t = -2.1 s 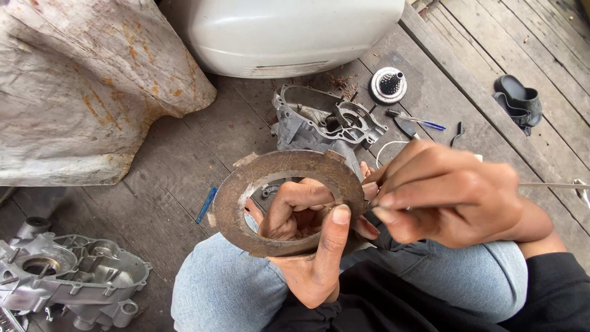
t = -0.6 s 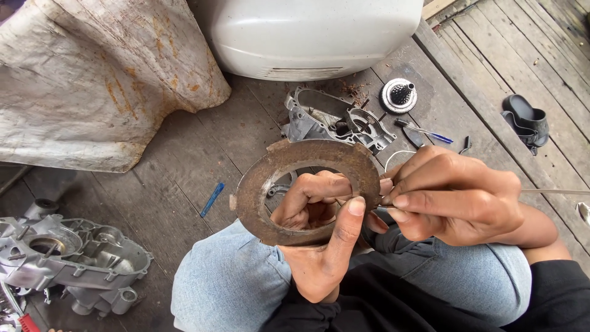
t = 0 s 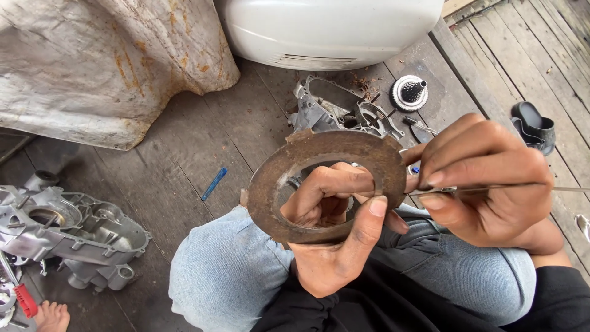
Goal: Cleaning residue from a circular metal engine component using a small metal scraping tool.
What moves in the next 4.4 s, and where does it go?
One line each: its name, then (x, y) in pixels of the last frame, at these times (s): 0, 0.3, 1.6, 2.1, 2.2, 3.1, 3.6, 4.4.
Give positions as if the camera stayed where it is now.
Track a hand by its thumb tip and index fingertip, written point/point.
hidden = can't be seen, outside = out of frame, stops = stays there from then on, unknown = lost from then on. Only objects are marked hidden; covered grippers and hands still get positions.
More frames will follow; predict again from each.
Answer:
rusty metal ring plate with tabs: (325, 187) (327, 191) (341, 193) (340, 187) (340, 186) (336, 181) (336, 177) (340, 178)
thin metal scraping blade: (452, 190) (474, 178) (484, 205) (485, 200) (484, 199) (479, 196) (477, 189) (480, 187)
left hand: (383, 205)/(368, 187) (389, 210)/(368, 192) (403, 229)/(378, 203) (399, 221)/(377, 199) (398, 222)/(378, 199) (394, 213)/(372, 197) (391, 208)/(372, 192) (397, 207)/(375, 191)
right hand: (422, 199)/(432, 185) (424, 187)/(437, 174) (432, 209)/(438, 200) (430, 204)/(435, 197) (428, 204)/(433, 197) (420, 199)/(438, 191) (421, 191)/(441, 186) (424, 187)/(442, 181)

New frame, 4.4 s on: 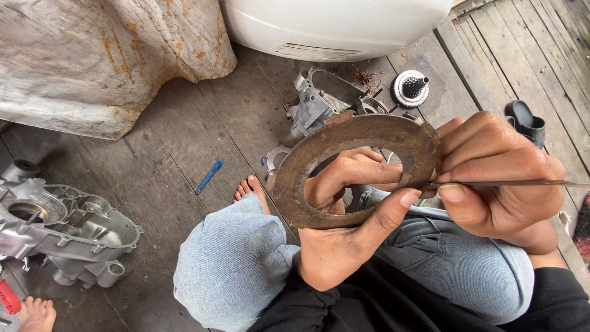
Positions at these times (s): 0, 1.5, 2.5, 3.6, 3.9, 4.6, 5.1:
rusty metal ring plate with tabs: (354, 171) (346, 167) (350, 167) (345, 166) (349, 168) (350, 167) (342, 169)
thin metal scraping blade: (498, 184) (488, 193) (475, 206) (476, 203) (466, 213) (487, 209) (459, 214)
left hand: (414, 203)/(392, 186) (394, 196)/(384, 183) (395, 194)/(387, 181) (390, 189)/(382, 183) (393, 194)/(386, 186) (395, 192)/(387, 184) (386, 192)/(379, 189)
right hand: (438, 183)/(458, 177) (427, 189)/(443, 193) (417, 200)/(437, 198) (419, 196)/(437, 191) (419, 207)/(437, 205) (430, 200)/(445, 197) (419, 209)/(438, 205)

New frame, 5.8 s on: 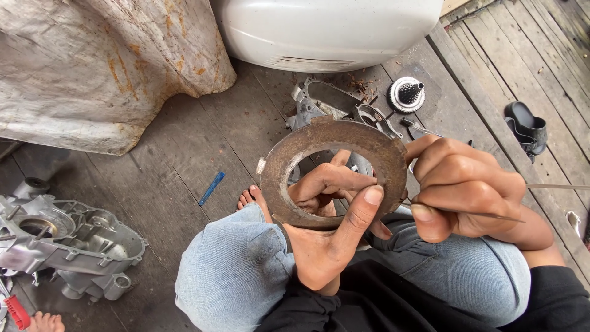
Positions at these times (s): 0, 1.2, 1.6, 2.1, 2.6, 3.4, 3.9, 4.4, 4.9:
thin metal scraping blade: (466, 212) (460, 212) (461, 212) (454, 219) (454, 212) (446, 219) (470, 212) (449, 220) (436, 226)
right hand: (409, 206)/(425, 203) (409, 204)/(424, 203) (410, 204)/(425, 201) (404, 209)/(417, 206) (406, 202)/(421, 202) (401, 208)/(410, 208) (419, 201)/(430, 200) (412, 209)/(420, 209) (401, 214)/(407, 216)

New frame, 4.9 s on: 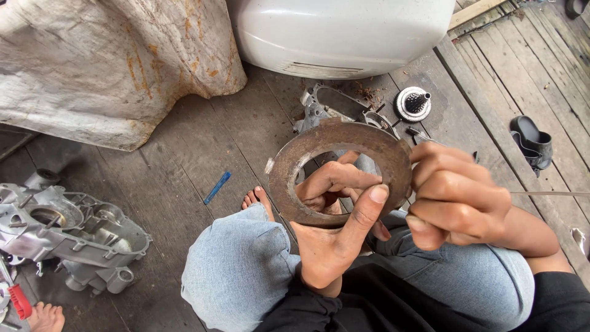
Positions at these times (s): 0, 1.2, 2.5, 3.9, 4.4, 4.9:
thin metal scraping blade: (442, 226) (420, 205) (409, 209) (408, 205) (411, 204) (405, 208)
right hand: (409, 213)/(414, 215) (421, 206)/(425, 203) (412, 204)/(421, 208) (412, 202)/(420, 209) (414, 201)/(421, 204) (409, 201)/(416, 208)

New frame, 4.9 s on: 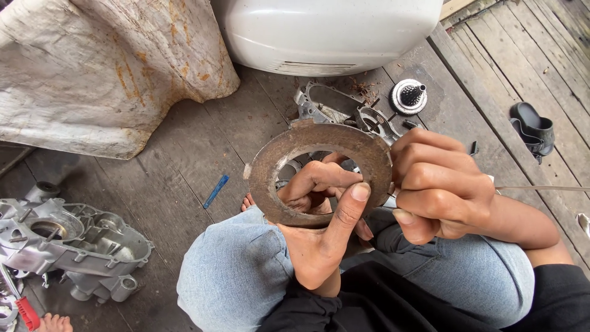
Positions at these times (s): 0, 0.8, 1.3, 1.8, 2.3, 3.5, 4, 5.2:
rusty metal ring plate with tabs: (320, 174) (318, 172) (321, 174) (324, 176) (324, 176) (384, 140) (395, 157) (325, 152)
thin metal scraping blade: (392, 208) (389, 203) (399, 199) (402, 202) (394, 208) (483, 110) (508, 121) (458, 162)
left hand: (362, 194)/(356, 189) (361, 189)/(353, 184) (362, 190)/(355, 183) (366, 195)/(359, 188) (368, 189)/(359, 187) (412, 177)/(409, 139) (433, 197)/(426, 178) (375, 176)/(364, 166)
right hand: (395, 201)/(403, 207) (391, 198)/(398, 200) (401, 197)/(410, 197) (406, 200)/(413, 202) (398, 203)/(406, 207) (461, 127)/(458, 142) (472, 142)/(469, 151) (421, 166)/(435, 154)

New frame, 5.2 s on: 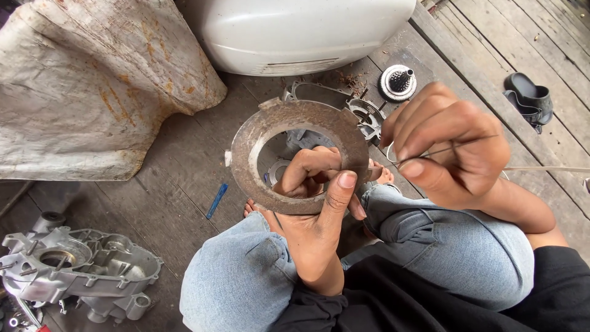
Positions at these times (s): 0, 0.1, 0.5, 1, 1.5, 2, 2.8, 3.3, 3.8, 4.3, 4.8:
rusty metal ring plate with tabs: (300, 157) (299, 159) (305, 160) (304, 168) (301, 173) (301, 168) (295, 164) stops
thin metal scraping blade: (433, 153) (431, 155) (427, 170) (436, 177) (438, 185) (426, 183) (417, 189) (413, 193) (405, 201) (409, 198) (420, 194)
left hand: (352, 175)/(341, 167) (355, 175)/(340, 171) (352, 176)/(344, 175) (353, 185)/(344, 188) (352, 189)/(343, 194) (349, 183)/(341, 184) (341, 177)/(333, 184) (340, 178)/(333, 191) (339, 175)/(334, 190) (340, 178)/(332, 183) (342, 182)/(332, 185)
right hand: (398, 160)/(409, 147) (388, 178)/(394, 165) (381, 176)/(392, 172) (391, 189)/(402, 184) (385, 195)/(400, 187) (377, 181)/(388, 180) (371, 176)/(381, 182) (371, 175)/(382, 184) (370, 186)/(378, 192) (371, 181)/(379, 187) (375, 176)/(384, 185)

